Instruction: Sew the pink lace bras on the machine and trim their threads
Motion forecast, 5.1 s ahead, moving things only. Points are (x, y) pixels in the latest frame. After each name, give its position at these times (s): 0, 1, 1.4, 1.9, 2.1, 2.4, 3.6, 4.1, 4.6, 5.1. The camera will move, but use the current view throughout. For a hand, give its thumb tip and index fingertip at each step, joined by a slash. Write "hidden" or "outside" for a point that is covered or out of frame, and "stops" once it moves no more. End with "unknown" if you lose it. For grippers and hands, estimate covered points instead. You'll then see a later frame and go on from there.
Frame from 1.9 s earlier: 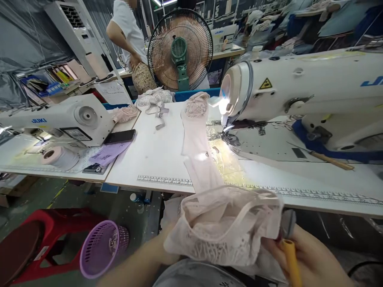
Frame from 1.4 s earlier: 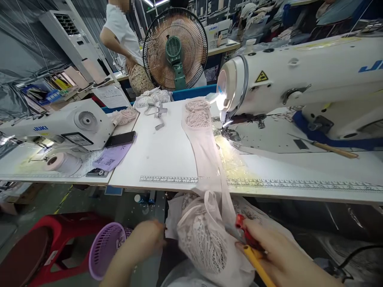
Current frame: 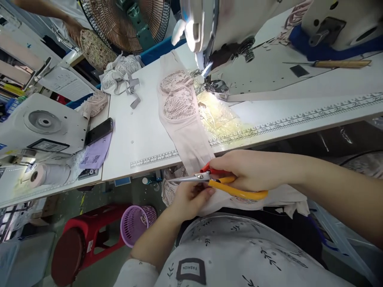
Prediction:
scissors with yellow and red handles: (217, 182) (210, 171) (209, 171) (211, 176) (230, 194) (252, 214) (253, 192) (251, 196) (249, 199) (240, 203)
pink lace bra: (239, 201) (251, 191) (251, 191) (253, 194) (226, 194) (240, 182) (238, 211) (240, 193) (224, 203) (207, 202)
left hand: (214, 189)/(215, 187) (211, 181)/(204, 182) (214, 179)/(206, 182) (217, 183)/(217, 188) (210, 178)/(205, 189) (207, 178)/(201, 189) (238, 208)/(231, 192) (199, 195)/(202, 194) (212, 203)/(213, 206) (182, 190)/(187, 188)
right hand: (221, 185)/(228, 181) (214, 177)/(223, 171) (215, 178)/(224, 171) (220, 180)/(224, 174) unknown

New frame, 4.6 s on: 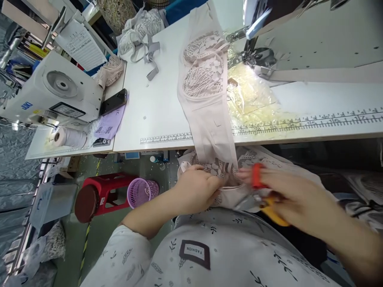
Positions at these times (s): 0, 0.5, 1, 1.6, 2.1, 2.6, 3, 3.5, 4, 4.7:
scissors with yellow and red handles: (261, 195) (248, 197) (260, 203) (278, 206) (295, 209) (338, 179) (335, 173) (309, 201) (309, 200) (303, 199)
pink lace bra: (230, 194) (212, 189) (218, 195) (227, 205) (239, 205) (267, 219) (256, 208) (245, 203) stops
left hand: (216, 191)/(218, 193) (187, 173)/(194, 172) (192, 193)/(189, 197) (199, 192)/(203, 188) (239, 183)/(239, 160) (278, 190)/(282, 150) (277, 180)/(270, 186) (265, 174)/(256, 180) (277, 182)/(254, 184) (270, 178)/(245, 181)
right hand: (255, 196)/(243, 193) (246, 193)/(240, 195) (262, 201)/(255, 204) unknown

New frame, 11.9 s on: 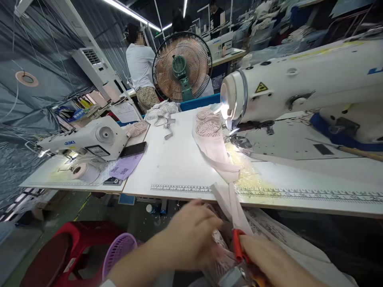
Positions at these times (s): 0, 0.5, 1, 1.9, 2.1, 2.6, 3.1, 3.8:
scissors with yellow and red handles: (238, 261) (274, 256) (253, 228) (242, 220) (241, 220) (244, 221) outside outside
pink lace bra: (230, 235) (222, 263) (257, 263) (277, 265) (277, 264) (278, 271) (272, 253) (277, 254)
left hand: (225, 248)/(227, 225) (193, 254)/(190, 256) (215, 230)/(222, 224) (244, 238)/(232, 237) (244, 238)/(232, 237) (250, 237)/(244, 239) (249, 239)/(234, 243) (250, 245)/(237, 244)
right hand: (256, 277)/(248, 276) (289, 259)/(281, 262) (256, 232)/(259, 235) (250, 229)/(260, 225) (248, 226)/(260, 225) (248, 228)/(257, 226) outside outside

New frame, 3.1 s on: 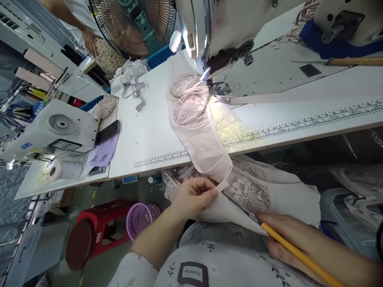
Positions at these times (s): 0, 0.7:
scissors with yellow and red handles: (266, 228) (255, 222)
right hand: (260, 242)/(267, 245) (235, 227)/(258, 234)

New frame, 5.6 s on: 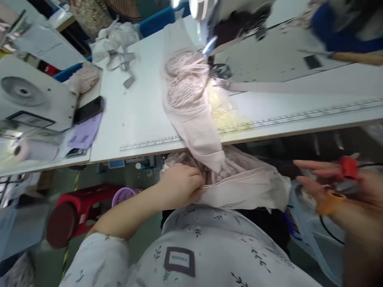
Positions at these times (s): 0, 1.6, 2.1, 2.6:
scissors with yellow and red handles: (336, 183) hidden (251, 200) (253, 200)
pink lace bra: (233, 187) (195, 201) (209, 198) (208, 200)
left hand: (202, 188)/(197, 189) (181, 182)/(182, 168) (197, 178)/(194, 169) (194, 176)/(192, 179)

